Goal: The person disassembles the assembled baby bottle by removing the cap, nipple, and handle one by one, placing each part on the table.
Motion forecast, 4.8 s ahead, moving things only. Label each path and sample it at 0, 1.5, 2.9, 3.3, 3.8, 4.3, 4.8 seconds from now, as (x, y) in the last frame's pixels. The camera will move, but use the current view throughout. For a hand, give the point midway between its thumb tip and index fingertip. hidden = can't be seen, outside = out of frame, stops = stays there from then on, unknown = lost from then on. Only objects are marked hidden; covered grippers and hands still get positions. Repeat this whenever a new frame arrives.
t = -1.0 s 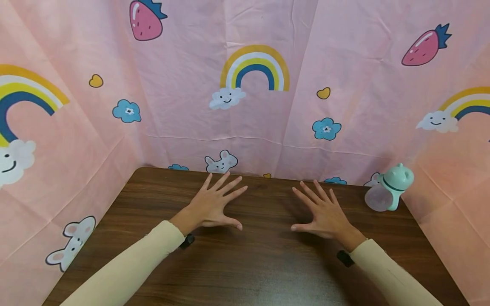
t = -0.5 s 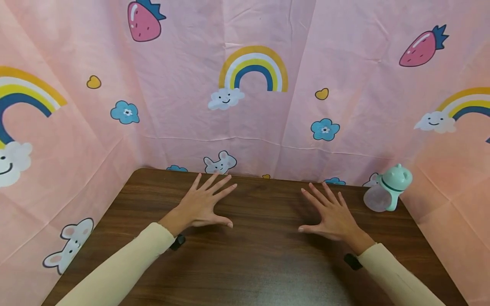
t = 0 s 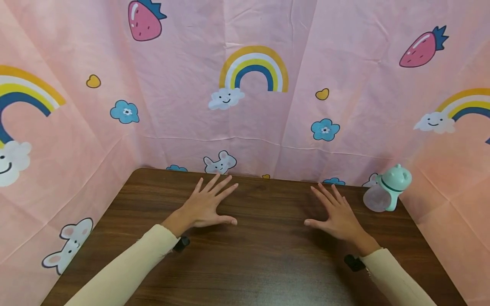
translucent baby bottle with mint handles and teal nipple ring: (382, 195) (382, 194) (360, 196) (347, 197) (325, 199) (305, 203) (292, 207)
mint green domed bottle cap with ears: (397, 178) (397, 177) (374, 179) (359, 180) (334, 181) (313, 184) (297, 187)
left hand: (229, 201) (241, 198) (268, 204) (273, 205) (277, 203) (277, 199) (275, 196)
right hand: (301, 203) (375, 201) (365, 199) (352, 199) (329, 200) (309, 203) (295, 204)

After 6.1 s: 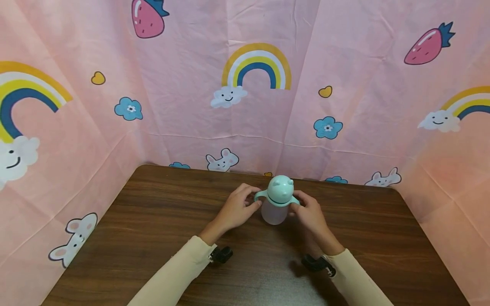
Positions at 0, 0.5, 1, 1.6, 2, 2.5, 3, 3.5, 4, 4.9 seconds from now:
left hand: (254, 197) (257, 195) (263, 193) (267, 190) stops
right hand: (281, 199) (275, 199) (273, 191) (266, 183) (263, 183) stops

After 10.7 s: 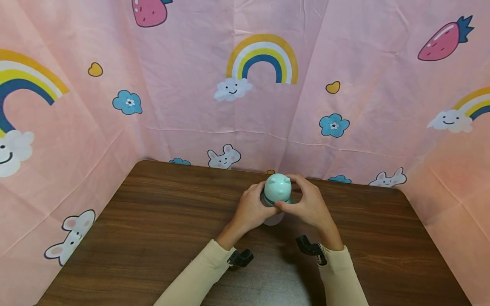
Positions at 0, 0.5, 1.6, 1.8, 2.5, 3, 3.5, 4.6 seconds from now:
mint green domed bottle cap with ears: (278, 187) (279, 185) (283, 179) (286, 179) (295, 175) (305, 174) (313, 173) (317, 181)
right hand: (270, 189) (271, 187) (276, 182) (279, 182) (289, 178) (297, 177) (307, 176) (311, 182)

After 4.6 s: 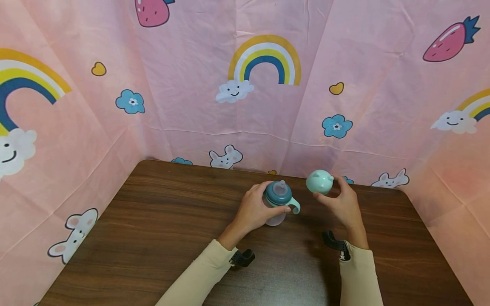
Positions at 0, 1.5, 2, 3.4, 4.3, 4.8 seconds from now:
mint green domed bottle cap with ears: (319, 182) (314, 195) (313, 196) stops
right hand: (314, 184) (308, 196) (308, 197) (308, 199) stops

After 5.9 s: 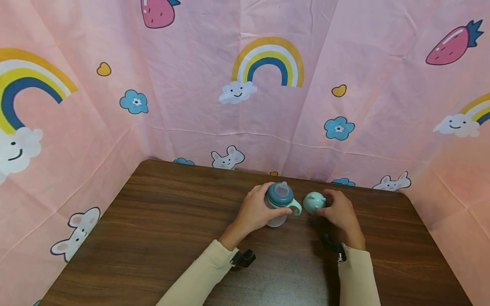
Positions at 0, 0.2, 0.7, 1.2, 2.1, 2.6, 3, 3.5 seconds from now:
right hand: (311, 201) (312, 196) (310, 188) (292, 189) (270, 194) stops

